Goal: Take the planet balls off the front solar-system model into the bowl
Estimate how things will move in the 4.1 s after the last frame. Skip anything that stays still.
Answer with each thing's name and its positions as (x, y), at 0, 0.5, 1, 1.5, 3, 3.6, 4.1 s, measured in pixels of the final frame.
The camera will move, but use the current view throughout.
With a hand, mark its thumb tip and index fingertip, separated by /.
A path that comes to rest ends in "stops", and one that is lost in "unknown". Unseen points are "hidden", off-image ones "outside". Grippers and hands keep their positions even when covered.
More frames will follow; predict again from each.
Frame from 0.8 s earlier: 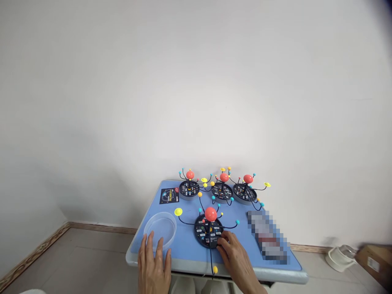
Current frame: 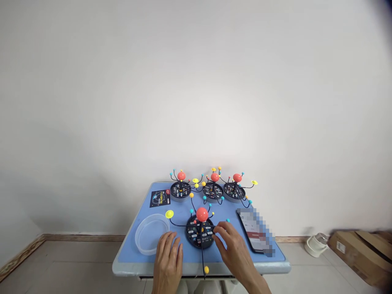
red sun half-shell: (202, 214) (200, 214) (200, 214) (199, 214) (201, 216) (183, 219) (152, 229)
red sun half-shell: (202, 218) (200, 217) (200, 217) (199, 218) (201, 220) (182, 225) (150, 234)
left hand: (178, 245)/(181, 238) (192, 245)/(194, 235) (193, 239)/(196, 235) (197, 227)/(198, 226) (200, 229)/(202, 227) (197, 230)/(199, 227) (162, 265)/(168, 258)
right hand: (216, 233)/(213, 235) (199, 219)/(197, 206) (197, 219)/(198, 214) (202, 220)/(199, 214) (206, 222)/(196, 217) (182, 214)/(182, 217) (151, 238)/(149, 225)

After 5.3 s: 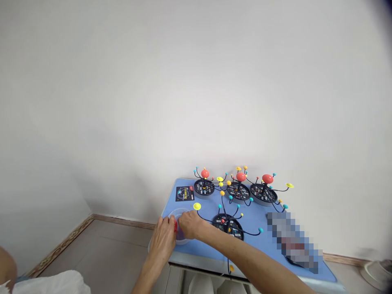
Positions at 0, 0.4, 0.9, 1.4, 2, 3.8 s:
yellow-orange planet ball: (231, 268) (231, 268) (231, 268) (231, 268) (234, 266) (181, 232)
left hand: (169, 227)/(176, 219) (176, 230)/(177, 224) (193, 227)/(194, 226) (224, 265)/(224, 255) (233, 271)/(241, 275) unknown

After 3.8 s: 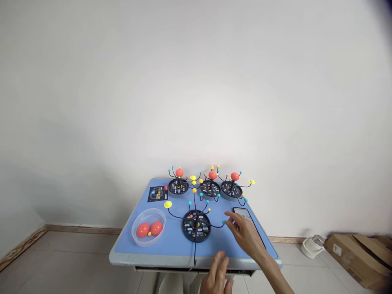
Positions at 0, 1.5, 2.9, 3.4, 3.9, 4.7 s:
right hand: (226, 219)/(222, 215) (223, 235)/(216, 237) (195, 223)/(193, 230) (156, 230)/(151, 233) (162, 203)/(160, 210) (164, 211)/(168, 210)

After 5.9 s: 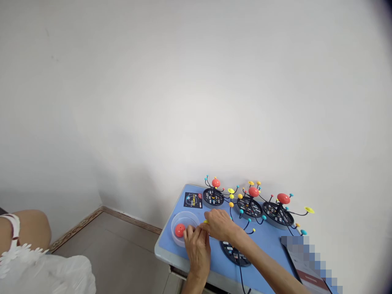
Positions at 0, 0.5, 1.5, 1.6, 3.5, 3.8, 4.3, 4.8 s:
yellow ringed planet: (206, 222) (208, 225) (208, 227) (208, 228) hidden (186, 223) stops
orange planet ball: (232, 204) (232, 204) (232, 204) (232, 204) hidden hidden (222, 207) (222, 205)
left hand: (203, 228)/(209, 232) (204, 229)/(209, 234) (204, 232)/(210, 237) (204, 232)/(210, 238) (203, 205)/(206, 211) (214, 206)/(217, 211) (225, 208)/(223, 211) (226, 206)/(222, 210)
right hand: (204, 223)/(207, 222) (210, 229)/(204, 228) (208, 227)/(207, 229) (210, 230)/(205, 230) (229, 200)/(225, 197) (229, 202)/(226, 199) (225, 204)/(223, 204) (223, 207)/(221, 204)

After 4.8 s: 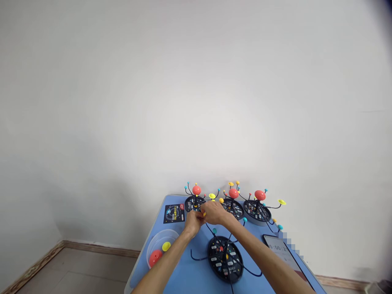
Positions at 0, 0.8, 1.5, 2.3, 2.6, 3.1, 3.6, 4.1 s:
orange planet ball: (204, 215) (203, 216) (202, 216) (195, 213) (171, 216) (172, 230) (174, 251) (174, 251)
left hand: (209, 215)/(205, 221) (205, 221)/(203, 226) (202, 224)/(204, 228) (200, 227)/(198, 229) (189, 227)/(190, 232) (146, 247)/(150, 241) (149, 261)/(151, 249) outside/(227, 283)
right hand: (205, 217)/(204, 215) (206, 220)/(203, 218) (206, 220)/(203, 220) (200, 214)/(196, 215) (181, 216)/(181, 219) (156, 246)/(159, 242) (192, 230)/(192, 230) (239, 246)/(234, 247)

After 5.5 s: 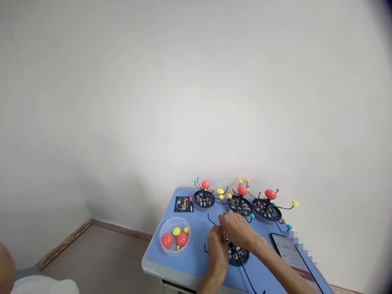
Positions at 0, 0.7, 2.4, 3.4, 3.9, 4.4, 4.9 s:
left hand: (222, 230)/(229, 234) (220, 231)/(229, 234) (221, 282)/(233, 276) (211, 264)/(223, 252) (194, 255)/(202, 247) unknown

